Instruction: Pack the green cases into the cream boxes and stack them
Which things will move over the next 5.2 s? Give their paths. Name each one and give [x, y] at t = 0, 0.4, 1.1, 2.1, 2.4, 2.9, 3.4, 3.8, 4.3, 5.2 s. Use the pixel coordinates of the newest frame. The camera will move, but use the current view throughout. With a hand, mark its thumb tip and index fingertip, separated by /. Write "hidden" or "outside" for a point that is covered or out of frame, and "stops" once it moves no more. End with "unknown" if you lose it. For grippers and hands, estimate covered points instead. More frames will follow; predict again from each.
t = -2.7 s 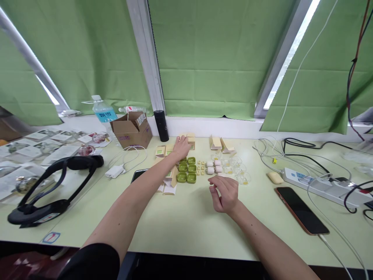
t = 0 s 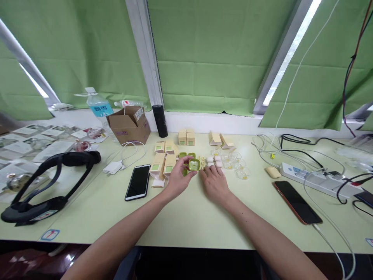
green case base: [194, 165] [194, 166] [192, 165] [196, 168] [198, 171] [200, 172] [200, 176] [202, 177] [201, 176] [203, 173]
small pale yellow clip: hidden hidden [202, 177] [212, 171] [210, 172] [208, 174] [204, 176] hidden hidden [199, 171]
left hand: [196, 170]/[194, 158] [196, 171]/[193, 160] [195, 170]/[191, 159] [197, 174]/[199, 160] [197, 174]/[201, 164] [199, 176]/[203, 165] [201, 180]/[206, 168] [203, 182]/[207, 170] [202, 180]/[206, 168] [200, 172]/[198, 173]
right hand: [207, 179]/[202, 176] [207, 179]/[203, 177] [209, 176]/[205, 177] [216, 167]/[213, 166] [214, 170]/[212, 169] [209, 174]/[207, 173] [207, 177]/[202, 177] [207, 176]/[202, 180] [205, 177]/[200, 176] [205, 178]/[203, 167]

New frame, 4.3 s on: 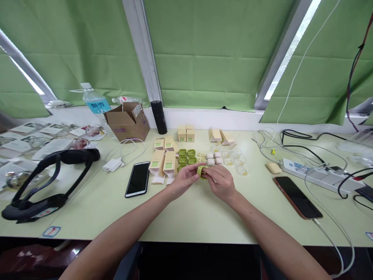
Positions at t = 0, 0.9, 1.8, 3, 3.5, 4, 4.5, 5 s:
green case base: [200, 172] [203, 169] [202, 170] [201, 170] [201, 170] [191, 160] stops
pinkish white case insert: hidden hidden hidden hidden hidden hidden [222, 175] [212, 162]
left hand: [202, 176]/[206, 164] [200, 168]/[198, 170] [199, 170]/[204, 165] [198, 170]/[204, 168] [198, 171]/[206, 167] [190, 162]/[192, 157] stops
right hand: [205, 173]/[200, 172] [205, 174]/[203, 163] [205, 175]/[203, 163] [205, 175]/[199, 172] [206, 175]/[198, 173] [220, 162]/[218, 158] [224, 176]/[222, 172] [213, 165]/[213, 163]

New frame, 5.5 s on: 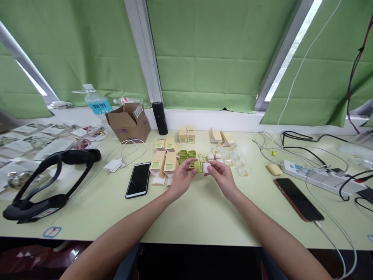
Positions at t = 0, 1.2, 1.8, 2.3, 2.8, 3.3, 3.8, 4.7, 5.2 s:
green case base: [198, 166] [199, 170] [197, 168] [198, 170] [197, 169] [197, 171] [197, 172] [191, 162] [191, 161]
pinkish white case insert: [206, 167] [204, 171] [200, 172] [201, 174] [200, 174] [199, 175] [200, 176] [194, 163] [195, 163]
clear plastic case cover: [226, 156] [226, 156] [226, 156] [226, 156] [226, 156] [226, 156] [226, 156] [220, 151] [217, 149]
left hand: [198, 169]/[197, 161] [203, 178]/[202, 162] [202, 172]/[202, 161] [204, 173]/[204, 164] [203, 175]/[203, 163] [203, 174]/[205, 168] [202, 174]/[205, 168] [192, 164]/[194, 157] [192, 164]/[193, 155]
right hand: [208, 166]/[206, 164] [204, 169]/[202, 168] [204, 177]/[201, 165] [204, 177]/[198, 168] [205, 177]/[198, 167] [202, 178]/[198, 166] [203, 177]/[197, 167] [222, 161]/[218, 157] [218, 149]/[217, 150]

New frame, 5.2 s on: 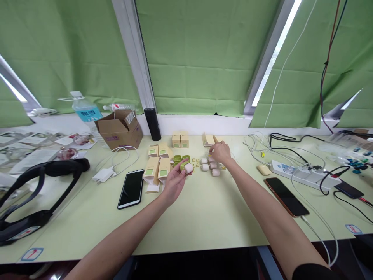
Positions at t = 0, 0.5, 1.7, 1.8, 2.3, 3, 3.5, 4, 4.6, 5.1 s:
green case base: [185, 166] [182, 164] [186, 170] [187, 171] [190, 174] [193, 170] [192, 171] [195, 174] [196, 178] [196, 179]
pinkish white case insert: [189, 168] [188, 166] [193, 174] [193, 175] [193, 178] hidden hidden hidden hidden hidden
clear plastic case cover: [210, 153] [208, 143] [194, 181] [194, 182] [193, 181] [195, 175] [194, 176] [196, 179] [197, 183] [197, 184]
left hand: [186, 170]/[187, 160] [186, 169]/[185, 159] [188, 176]/[187, 163] [189, 177]/[188, 164] [189, 178]/[190, 167] [194, 177]/[190, 166] [194, 176]/[192, 168] [192, 177]/[192, 167] [187, 173]/[189, 167] [187, 175]/[190, 169]
right hand: [212, 153]/[211, 154] [214, 145]/[211, 146] [197, 176]/[198, 160] [197, 176]/[198, 160] [197, 173]/[197, 161] [199, 169]/[198, 165] [198, 172]/[197, 168] [196, 179]/[199, 172] [201, 185]/[196, 170] [210, 149]/[211, 146]

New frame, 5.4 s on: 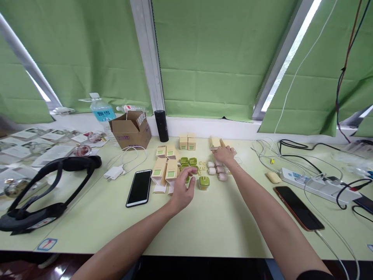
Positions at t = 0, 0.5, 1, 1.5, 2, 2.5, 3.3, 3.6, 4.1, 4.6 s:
cream box with open flaps: [216, 144] [192, 153] [196, 173] [205, 176] [205, 175] [206, 174] [207, 172] [206, 173] [205, 175] [204, 176]
left hand: [194, 177]/[197, 171] [186, 166]/[186, 159] [195, 173]/[186, 165] [196, 180]/[199, 168] [202, 183]/[200, 167] [201, 183]/[201, 166] [203, 188]/[200, 164] [201, 183]/[199, 165] [201, 182]/[198, 167] [203, 183]/[198, 169]
right hand: [213, 150]/[216, 152] [213, 169]/[209, 161] [212, 184]/[211, 170] [211, 185]/[207, 172] [210, 183]/[207, 172] [210, 180]/[208, 171] [211, 180]/[208, 170] [212, 182]/[207, 171] [208, 187]/[205, 173] [207, 186]/[205, 173]

